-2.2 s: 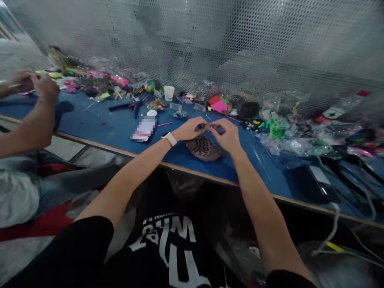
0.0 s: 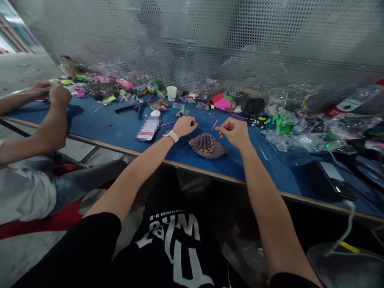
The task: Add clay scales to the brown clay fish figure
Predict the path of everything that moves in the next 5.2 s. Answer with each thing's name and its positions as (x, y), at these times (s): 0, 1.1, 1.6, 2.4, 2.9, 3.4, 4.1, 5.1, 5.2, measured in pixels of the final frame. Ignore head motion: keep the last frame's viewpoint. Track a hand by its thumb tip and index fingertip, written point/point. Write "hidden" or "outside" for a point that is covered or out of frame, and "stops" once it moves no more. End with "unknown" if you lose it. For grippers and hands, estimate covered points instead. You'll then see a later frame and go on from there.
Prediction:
olive-brown clay lump: (193, 123) (200, 123) (203, 126) (198, 119) (203, 124) (196, 120) (194, 121) stops
left hand: (196, 124)/(193, 128) (208, 126)/(208, 126) (213, 132)/(210, 130) (206, 120)/(205, 122) (213, 125)/(209, 128) (196, 120)/(200, 123) (197, 120)/(198, 124) (194, 127)/(197, 127) (194, 127)/(197, 127)
right hand: (212, 127)/(220, 131) (211, 128)/(214, 127) (208, 131)/(209, 131) (213, 124)/(216, 125) (209, 126)/(206, 124) (232, 114)/(227, 111) (217, 121)/(219, 122) (213, 128)/(219, 130) (212, 129)/(220, 132)

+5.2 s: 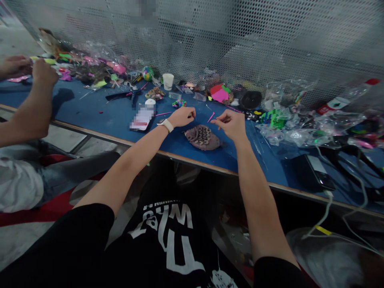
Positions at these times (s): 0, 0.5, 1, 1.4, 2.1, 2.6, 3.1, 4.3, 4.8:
olive-brown clay lump: (191, 115) (192, 115) (199, 118) (198, 117) (195, 113) (195, 113) (192, 114) (172, 116) (172, 116)
small clay scale: hidden hidden hidden hidden (209, 119) (214, 113) (214, 115) (212, 118) (209, 118)
left hand: (190, 118)/(194, 119) (195, 120)/(196, 118) (204, 124)/(204, 119) (206, 121)/(206, 122) (203, 116)/(204, 116) (203, 117)/(202, 117) (196, 116)/(193, 119) (159, 118)/(150, 104) (157, 119)/(148, 106)
right hand: (209, 120)/(216, 124) (210, 118)/(213, 117) (207, 120)/(206, 118) (207, 121)/(205, 121) (208, 117)/(208, 115) (213, 112)/(214, 114) (211, 113)/(215, 118) (208, 117)/(210, 121) (207, 118)/(208, 119)

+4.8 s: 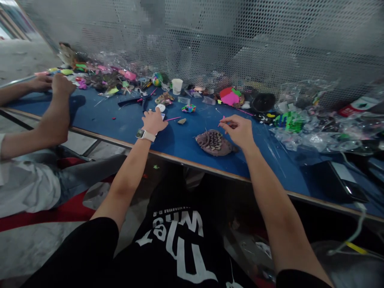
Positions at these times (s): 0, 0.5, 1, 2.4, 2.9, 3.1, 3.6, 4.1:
left hand: (166, 124)/(158, 111) (215, 125)/(224, 120) (220, 125)/(222, 125) (221, 122)/(222, 123) (223, 120)/(224, 121) (223, 121)/(222, 122) (222, 122)/(222, 122) (220, 123)/(224, 122)

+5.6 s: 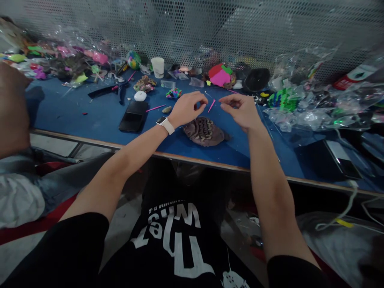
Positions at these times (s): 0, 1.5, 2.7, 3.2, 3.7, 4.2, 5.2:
olive-brown clay lump: (167, 110) (167, 110) hidden (169, 102) (194, 103) (197, 102) (185, 106)
small clay scale: (220, 102) (213, 124) (213, 124) hidden hidden hidden hidden
small clay scale: hidden hidden hidden hidden hidden (207, 106) (218, 101)
left hand: (205, 105)/(205, 106) (203, 107)/(202, 108) (183, 105)/(186, 106) (170, 112)/(173, 108) (205, 113)/(210, 101) (208, 109)/(210, 104) (184, 111)/(186, 113)
right hand: (215, 105)/(218, 102) (209, 130)/(214, 123) (213, 128)/(213, 127) (212, 120)/(212, 120) (205, 112)/(204, 109) (206, 109)/(206, 111) (216, 104)/(215, 104)

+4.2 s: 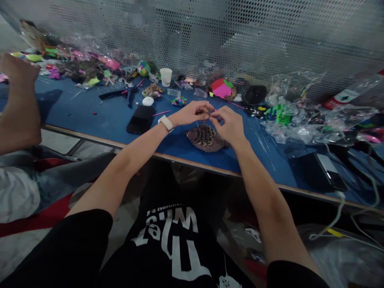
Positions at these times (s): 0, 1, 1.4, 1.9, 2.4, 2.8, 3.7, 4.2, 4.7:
olive-brown clay lump: (203, 111) (190, 114) hidden hidden hidden hidden hidden hidden hidden
small clay scale: (211, 115) (221, 112) (215, 114) (216, 119) (235, 105) (217, 120) (219, 119) (218, 122) (216, 112)
left hand: (211, 118)/(214, 114) (188, 118)/(189, 120) (198, 115)/(199, 116) (212, 122)/(216, 119) (204, 104)/(205, 106) (204, 113)/(203, 112) (203, 116)/(201, 117) stops
right hand: (209, 118)/(209, 119) (219, 114)/(218, 114) (215, 115)/(212, 116) (212, 120)/(217, 120) (233, 104)/(229, 109) (214, 119)/(218, 122) (216, 119)/(218, 120) (214, 121)/(218, 121) (219, 115)/(214, 113)

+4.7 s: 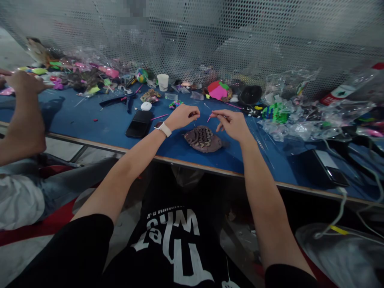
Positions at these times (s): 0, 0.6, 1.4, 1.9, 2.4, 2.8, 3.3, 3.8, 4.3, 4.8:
small clay scale: (212, 114) (211, 125) (209, 124) (212, 127) (212, 121) (211, 122) (216, 115) (212, 121) (211, 130) (210, 130)
right hand: (214, 116)/(210, 114) (209, 127)/(211, 126) (210, 130)/(210, 128) (210, 131)/(212, 127) (213, 121)/(212, 123) (215, 120)/(217, 120) (215, 119)/(215, 116) (212, 122)/(212, 122) (210, 134)/(212, 132) (210, 134)/(210, 132)

